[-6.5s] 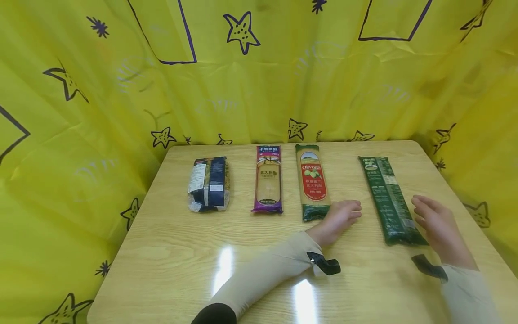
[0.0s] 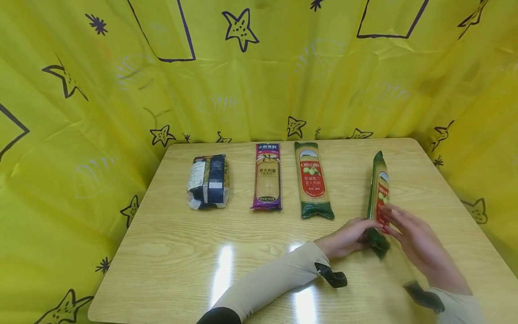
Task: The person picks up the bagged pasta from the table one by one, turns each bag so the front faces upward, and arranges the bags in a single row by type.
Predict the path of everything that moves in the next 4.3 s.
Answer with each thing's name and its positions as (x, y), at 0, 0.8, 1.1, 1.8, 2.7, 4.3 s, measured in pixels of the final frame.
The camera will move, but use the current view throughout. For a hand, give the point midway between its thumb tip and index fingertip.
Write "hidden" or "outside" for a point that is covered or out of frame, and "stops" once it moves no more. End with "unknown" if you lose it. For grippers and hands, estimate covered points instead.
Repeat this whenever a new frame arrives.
green Olivoila spaghetti bag: (379, 202) (376, 201) (371, 203) (375, 201) (375, 204) (369, 185)
left hand: (388, 226) (385, 225) (382, 221) (381, 213) (379, 216) (368, 199)

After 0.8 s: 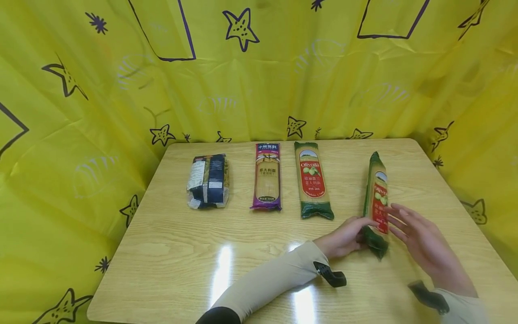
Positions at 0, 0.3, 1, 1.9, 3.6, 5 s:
green Olivoila spaghetti bag: (376, 202) (371, 203) (374, 202) (375, 204) (369, 185) (365, 180)
left hand: (384, 225) (382, 221) (381, 213) (379, 217) (367, 200) (366, 193)

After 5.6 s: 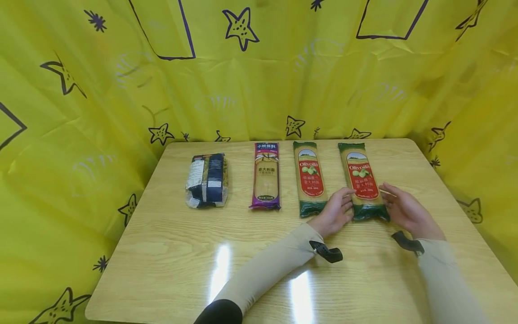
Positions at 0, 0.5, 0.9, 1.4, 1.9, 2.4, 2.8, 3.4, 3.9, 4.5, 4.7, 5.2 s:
blue and clear Agnesi short pasta bag: (206, 180) (206, 180) (206, 180) (206, 180) (206, 180) (206, 180) (206, 180) (206, 180) (209, 179) (214, 179) stops
left hand: (358, 191) (343, 189) (308, 170) (260, 153) (210, 147) (187, 152) (184, 159) (189, 170) (195, 169) (201, 169) stops

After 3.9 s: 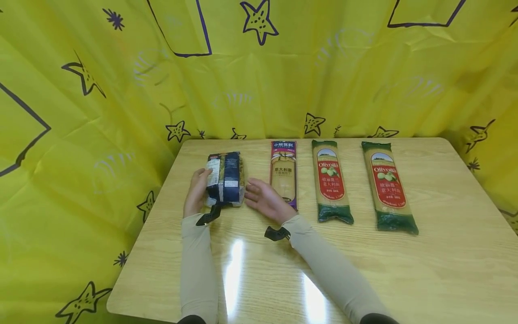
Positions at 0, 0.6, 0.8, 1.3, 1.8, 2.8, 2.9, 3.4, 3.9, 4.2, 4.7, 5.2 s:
blue and clear Agnesi short pasta bag: (224, 179) (229, 179) (232, 180) (233, 181) (234, 181) (241, 176) (242, 175) (245, 174) (240, 174) (236, 174) (232, 173) (231, 174)
left hand: (210, 168) (216, 168) (218, 168) (219, 170) (222, 170) (233, 168) (234, 168) (238, 169) (232, 169) (228, 166) stops
right hand: (253, 180) (255, 179) (255, 180) (254, 181) (254, 180) (251, 174) (250, 174) (251, 173) (242, 176) (236, 180) stops

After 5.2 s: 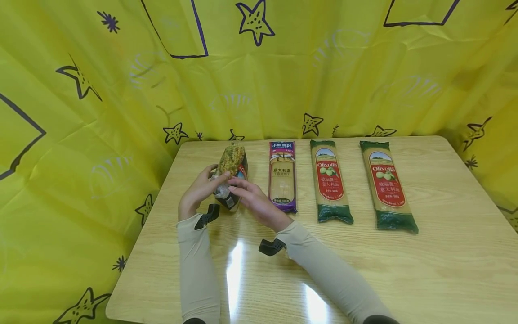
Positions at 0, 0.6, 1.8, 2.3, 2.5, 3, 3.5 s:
left hand: (225, 168) (219, 168) (210, 174) (218, 173) (218, 172) (222, 171) (224, 170)
right hand: (232, 184) (237, 184) (249, 185) (250, 181) (249, 179) (253, 180) (254, 180)

